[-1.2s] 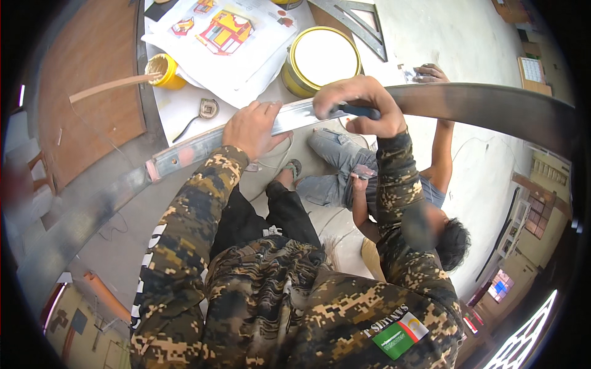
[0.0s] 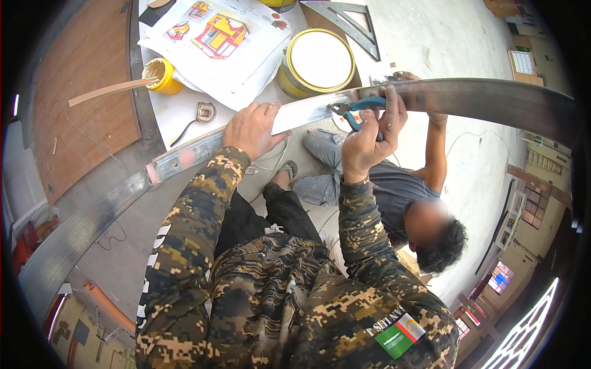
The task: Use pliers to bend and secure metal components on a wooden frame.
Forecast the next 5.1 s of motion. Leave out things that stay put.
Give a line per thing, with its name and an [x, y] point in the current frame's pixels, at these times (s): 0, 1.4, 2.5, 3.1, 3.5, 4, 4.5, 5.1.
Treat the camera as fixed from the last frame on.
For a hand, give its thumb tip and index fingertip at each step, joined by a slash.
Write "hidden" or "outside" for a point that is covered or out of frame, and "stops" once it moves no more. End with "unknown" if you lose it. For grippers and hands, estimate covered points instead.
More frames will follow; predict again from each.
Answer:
blue-handled pliers: [355, 111] [362, 105] [366, 102] [354, 108] [344, 93] [351, 103] [356, 100] [335, 115]
right hand: [371, 113]/[389, 88] [378, 109]/[397, 79] [373, 113]/[369, 78] [359, 115]/[357, 87] [346, 107]/[321, 77] [355, 115]/[357, 77] [363, 112]/[366, 71] [344, 122]/[316, 128]

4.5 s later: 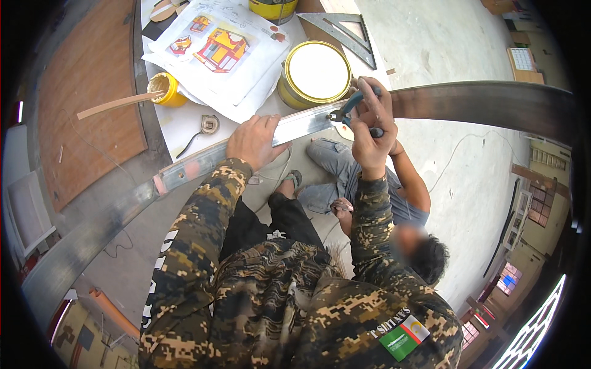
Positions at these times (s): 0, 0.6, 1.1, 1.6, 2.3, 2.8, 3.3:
blue-handled pliers: [351, 110] [331, 126] [360, 132] [371, 134] [384, 136] [365, 124] [360, 129]
left hand: [287, 144]/[278, 117] [285, 146]/[276, 120] [281, 144]/[271, 116] [279, 139]/[265, 111] [290, 142]/[281, 120] [292, 144]/[284, 119] [295, 145]/[286, 121]
right hand: [359, 121]/[359, 81] [340, 131]/[312, 139] [354, 129]/[358, 105] [313, 111]/[322, 112] [381, 133]/[391, 109] [369, 124]/[388, 95] [365, 125]/[373, 102]

